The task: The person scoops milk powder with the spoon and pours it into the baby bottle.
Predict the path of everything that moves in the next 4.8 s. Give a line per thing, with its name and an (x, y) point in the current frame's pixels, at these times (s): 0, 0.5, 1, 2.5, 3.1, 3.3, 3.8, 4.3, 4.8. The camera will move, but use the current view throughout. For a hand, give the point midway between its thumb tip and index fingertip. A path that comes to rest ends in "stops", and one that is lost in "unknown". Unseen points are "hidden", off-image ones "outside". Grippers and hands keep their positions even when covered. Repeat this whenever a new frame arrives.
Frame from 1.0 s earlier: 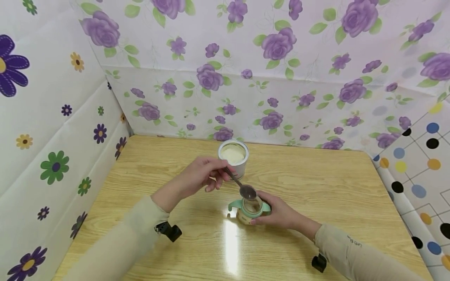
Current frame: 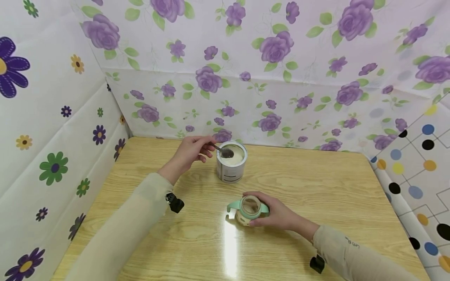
left hand: (211, 139) (212, 139) (212, 139) (214, 147) (213, 152) (214, 152) (215, 145) (215, 140) (216, 137)
right hand: (243, 206) (260, 197) (250, 161) (231, 156) stops

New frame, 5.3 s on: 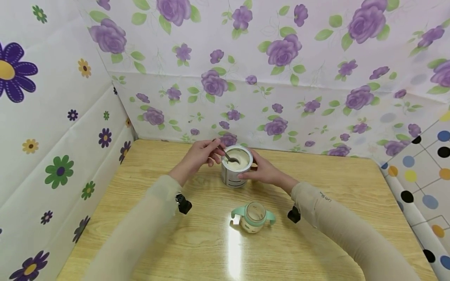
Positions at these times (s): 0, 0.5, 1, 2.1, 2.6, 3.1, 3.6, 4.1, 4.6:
right hand: (236, 160) (236, 160) (236, 160) (237, 160) (237, 160) (236, 160) (237, 160) (243, 159) (258, 170)

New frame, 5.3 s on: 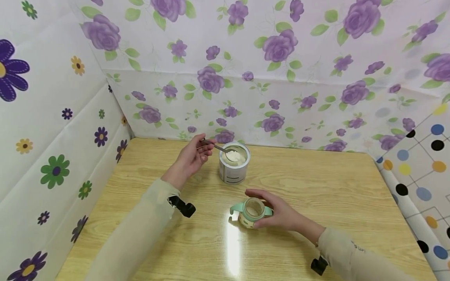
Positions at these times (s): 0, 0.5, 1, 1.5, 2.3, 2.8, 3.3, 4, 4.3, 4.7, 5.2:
metal spoon: (221, 148) (228, 159) (240, 187) (242, 193) (243, 196) (242, 195) (241, 191) (226, 149) stops
left hand: (208, 138) (213, 147) (226, 171) (233, 179) (236, 188) (234, 188) (233, 178) (214, 140) (214, 137) (216, 140) (216, 141)
right hand: (247, 205) (244, 206) (246, 205) (245, 205) (245, 205) (244, 205) (245, 206) (244, 206) (245, 205) (255, 201) (260, 173)

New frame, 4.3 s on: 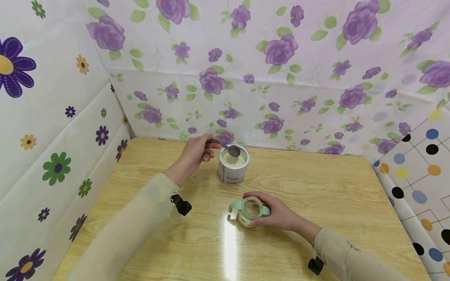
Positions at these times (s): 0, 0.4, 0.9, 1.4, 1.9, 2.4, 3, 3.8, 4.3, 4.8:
metal spoon: (224, 146) (224, 147) (225, 148) (225, 149) (226, 149) (229, 152) (230, 157) (225, 162) (223, 157) (222, 154)
left hand: (215, 138) (216, 141) (216, 141) (218, 140) (219, 140) (225, 146) (224, 151) (216, 152) (212, 148) (210, 145)
right hand: (244, 206) (254, 201) (260, 173) (242, 157) (235, 157) stops

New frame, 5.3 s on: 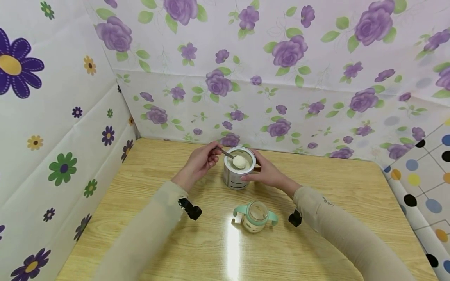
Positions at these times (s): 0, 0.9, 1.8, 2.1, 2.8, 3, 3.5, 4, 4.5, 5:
right hand: (239, 162) (240, 162) (240, 161) (239, 161) (240, 161) (240, 162) (239, 162) (239, 162) (242, 160) (259, 163)

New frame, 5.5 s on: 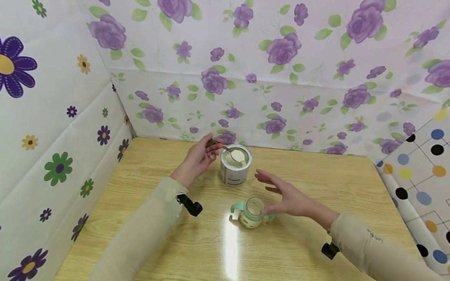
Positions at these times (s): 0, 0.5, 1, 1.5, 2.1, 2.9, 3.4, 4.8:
metal spoon: (227, 148) (226, 148) (230, 154) (238, 173) (244, 187) (246, 195) (245, 195) (228, 149)
left hand: (214, 137) (213, 136) (217, 142) (227, 159) (238, 175) (243, 185) (237, 186) (219, 140)
right hand: (256, 189) (247, 206) stops

